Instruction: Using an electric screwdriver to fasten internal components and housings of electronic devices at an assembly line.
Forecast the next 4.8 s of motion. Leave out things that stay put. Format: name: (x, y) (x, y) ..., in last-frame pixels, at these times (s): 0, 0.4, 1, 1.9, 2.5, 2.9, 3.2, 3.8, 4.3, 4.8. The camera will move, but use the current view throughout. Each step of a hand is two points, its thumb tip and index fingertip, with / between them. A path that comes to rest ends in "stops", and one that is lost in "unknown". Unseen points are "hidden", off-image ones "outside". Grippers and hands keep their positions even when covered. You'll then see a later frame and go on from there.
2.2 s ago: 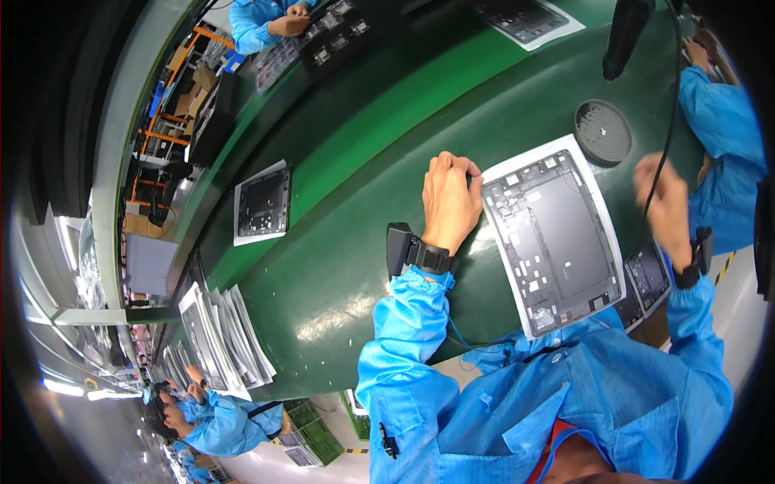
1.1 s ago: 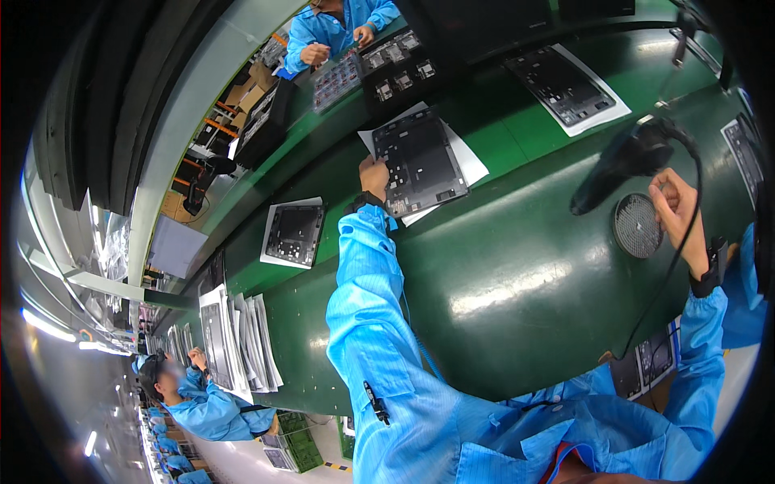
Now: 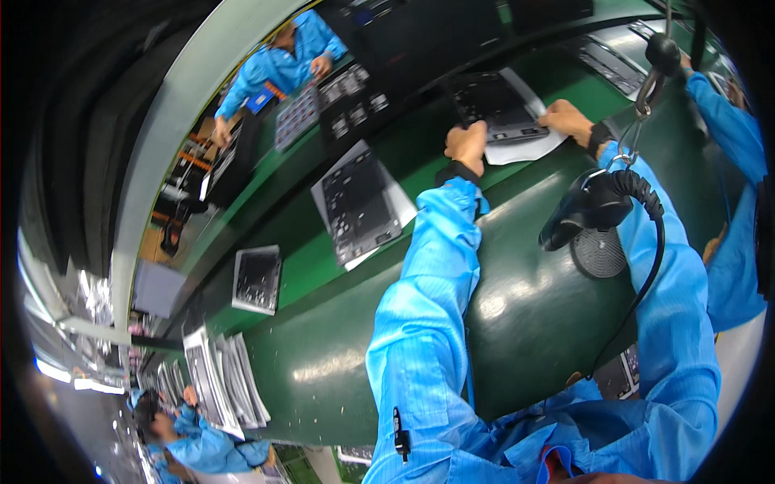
dark tablet housing with white liner sheet: (496, 109) (460, 171) (540, 331) (573, 316) (570, 311) (562, 313) (551, 323) (541, 325) (540, 326) hidden
black corded electric screwdriver: (587, 208) (587, 208) (676, 207) (664, 170) (659, 173) (629, 212) (579, 228) (566, 235) (566, 236) (563, 240)
left hand: (484, 124)/(484, 128) (458, 161)/(460, 163) (527, 383)/(507, 367) (538, 289)/(534, 268) (536, 286)/(535, 266) (533, 281)/(532, 265) stops
right hand: (544, 119)/(549, 118) (587, 144)/(572, 101) (658, 179)/(656, 151) (645, 156)/(643, 157) (644, 160)/(641, 160) (620, 199)/(607, 188) (560, 227)/(554, 219) (558, 228)/(552, 223) (557, 229)/(552, 222) (545, 232)/(546, 242)

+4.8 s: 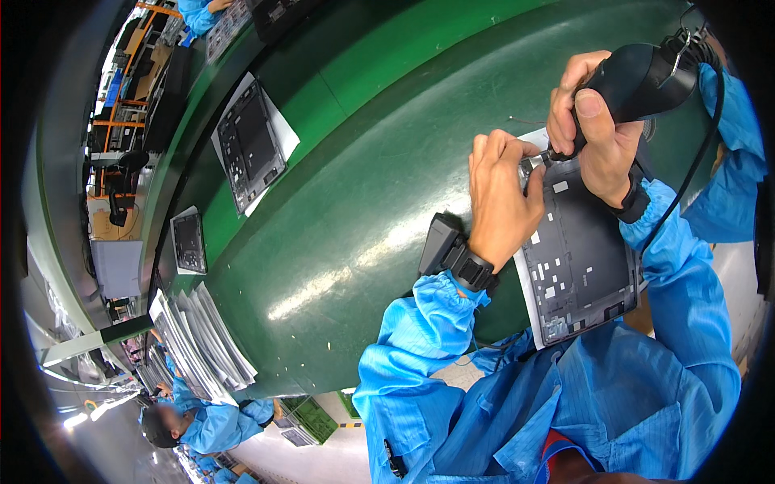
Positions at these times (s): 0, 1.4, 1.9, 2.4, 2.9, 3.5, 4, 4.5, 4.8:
dark tablet housing with white liner sheet: hidden (605, 222) (603, 220) (583, 235) (569, 251) stops
black corded electric screwdriver: (625, 91) (693, 57) (690, 57) (670, 73) (599, 80) (594, 84) (590, 86) (593, 88) (593, 75)
right hand: (572, 86)/(571, 105) (681, 34)/(672, 32) (672, 34)/(665, 33) (652, 52)/(618, 38) (554, 87)/(536, 80) (541, 94)/(530, 88) (530, 102)/(527, 98) (530, 99)/(524, 97) (547, 82)/(534, 78)

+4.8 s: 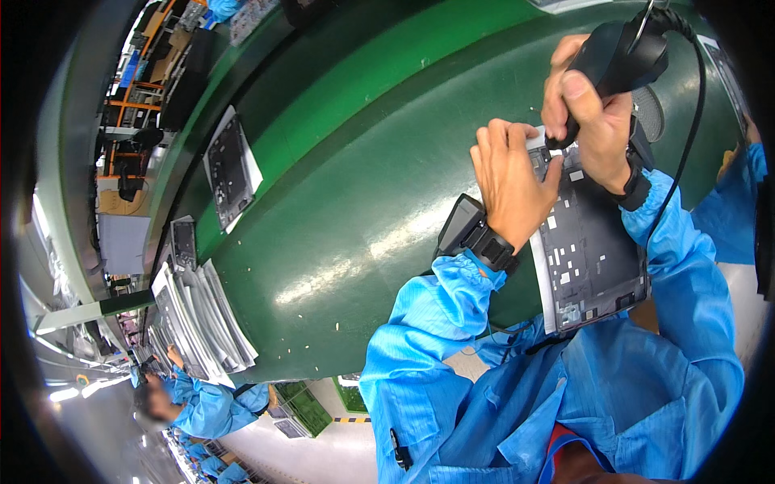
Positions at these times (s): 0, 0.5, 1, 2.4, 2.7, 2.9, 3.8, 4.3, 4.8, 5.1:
dark tablet housing with white liner sheet: (587, 235) (599, 229) (494, 145) (355, 52) (326, 52) stops
dark tablet housing with white liner sheet: outside outside outside outside outside outside (603, 125) (622, 151) (616, 155) (616, 155)
black corded electric screwdriver: (609, 70) hidden hidden hidden hidden hidden hidden (697, 40) (687, 37) (681, 32)
left hand: (552, 158)/(534, 137) (497, 135)/(490, 130) (428, 135)/(426, 116) (468, 39)/(447, 13) (388, 79)/(384, 55) (381, 79)/(376, 57) (573, 186)/(558, 157) (571, 110)/(550, 74) (563, 124)/(546, 101) (563, 123)/(546, 103)
right hand: (571, 69)/(558, 67) (622, 183)/(633, 155) (574, 127)/(578, 104) outside outside outside (698, 61)/(679, 13) (690, 27)/(678, 18) (671, 20)/(662, 20) (664, 17)/(656, 19)

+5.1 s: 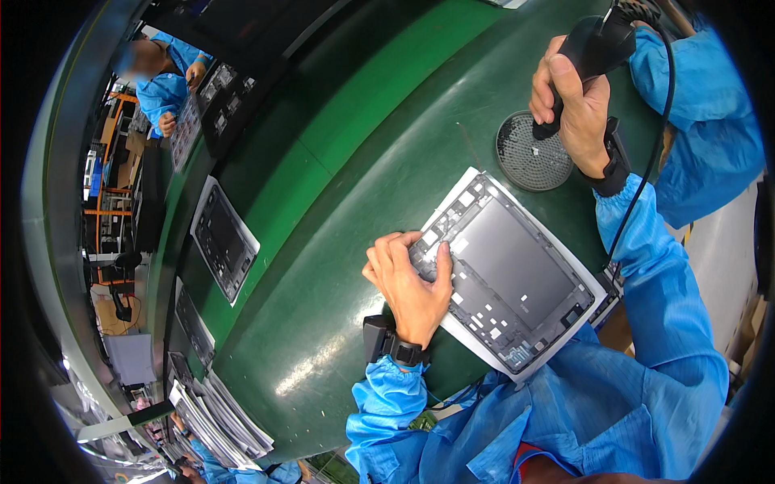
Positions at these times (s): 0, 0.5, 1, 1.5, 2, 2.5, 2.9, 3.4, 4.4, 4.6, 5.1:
dark tablet housing with white liner sheet: (504, 275) (505, 274) (503, 288) (502, 289) (502, 291) (502, 289) (505, 287) (508, 286) (506, 287) (506, 287) (506, 274)
black corded electric screwdriver: (587, 63) (580, 70) (435, 176) (435, 175) (454, 192) (452, 198) (450, 184) (452, 171) (434, 188) (438, 187) (556, 105)
left hand: (444, 249)/(418, 237) (440, 248)/(421, 237) (445, 242)/(431, 231) (446, 240)/(434, 230) (455, 237)/(438, 223) (453, 234)/(446, 230) (454, 232)/(437, 219) (453, 231)/(440, 220) unknown
right hand: (554, 55)/(544, 60) (544, 64)/(536, 62) (407, 173)/(420, 187) (416, 178)/(415, 162) (449, 180)/(431, 157) (454, 189)/(431, 160) (439, 186)/(426, 157) (433, 169)/(428, 155) (408, 191)/(414, 174) (406, 192)/(416, 184) (482, 135)/(481, 131)

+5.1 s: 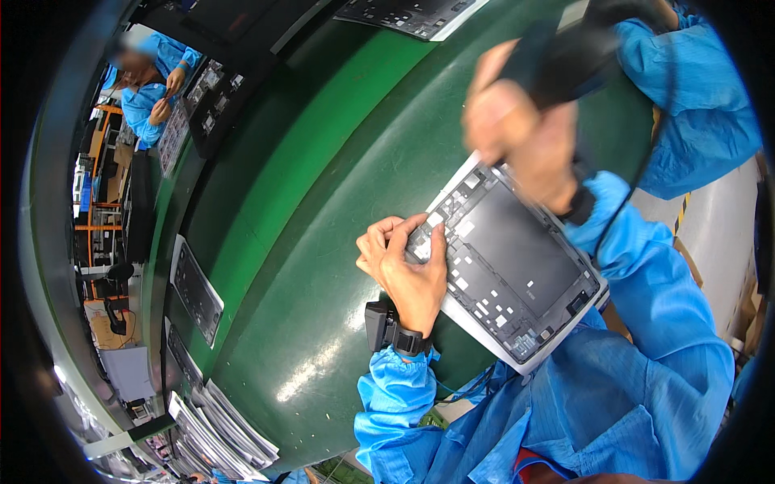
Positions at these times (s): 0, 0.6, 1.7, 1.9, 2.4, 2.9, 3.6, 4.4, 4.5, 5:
dark tablet housing with white liner sheet: (506, 263) (507, 257) (491, 289) (491, 290) (490, 290) (488, 291) (489, 295) (510, 283) (513, 283) (359, 223)
black corded electric screwdriver: (551, 73) (587, 65) (421, 142) (421, 146) (425, 143) (426, 155) (427, 163) (534, 65) (545, 59) (609, 30)
left hand: (443, 231)/(426, 219) (440, 230)/(426, 218) (449, 222)/(421, 214) (450, 222)/(422, 214) (448, 222)/(426, 215) (448, 221)/(422, 214) (448, 225)/(423, 220) (445, 232)/(433, 226) (439, 233)/(434, 228) (286, 198)/(283, 194)
right hand: (477, 111)/(475, 109) (552, 59)/(544, 72) (378, 177)/(377, 165) (377, 174)/(386, 182) (381, 171)/(383, 163) (378, 191)/(386, 176) (378, 205)/(383, 187) (486, 59)/(476, 80) (496, 53)/(485, 74) (580, 23)/(560, 17)

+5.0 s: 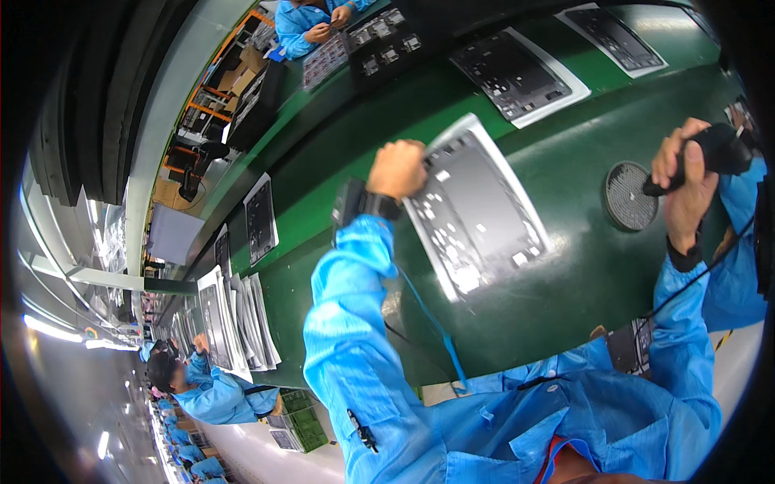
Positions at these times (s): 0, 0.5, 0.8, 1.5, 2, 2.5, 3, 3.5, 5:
dark tablet housing with white liner sheet: (476, 212) (383, 142) (387, 147) stops
dark tablet housing with white liner sheet: (515, 76) (515, 76) (511, 71) (537, 165) (573, 272) (576, 275) (577, 272) (571, 274) (559, 286)
black corded electric screwdriver: (707, 155) (704, 112) (701, 108) (699, 126) (699, 152) (690, 145) (684, 142) (665, 139) (581, 164)
left hand: (415, 164)/(414, 160) (338, 123)/(332, 117) (536, 115)/(524, 99) (533, 230)/(535, 221) (585, 320)/(583, 302) (533, 232)/(529, 219) (534, 232)/(530, 219) (537, 233)/(531, 221) (541, 232)/(535, 218)
right hand: (689, 141)/(679, 129) (685, 105)/(678, 94) (674, 105)/(670, 93) (687, 125)/(686, 102) (690, 140)/(679, 126) (675, 134)/(663, 128) (667, 134)/(656, 128) (648, 134)/(627, 120) (549, 173)/(547, 165)

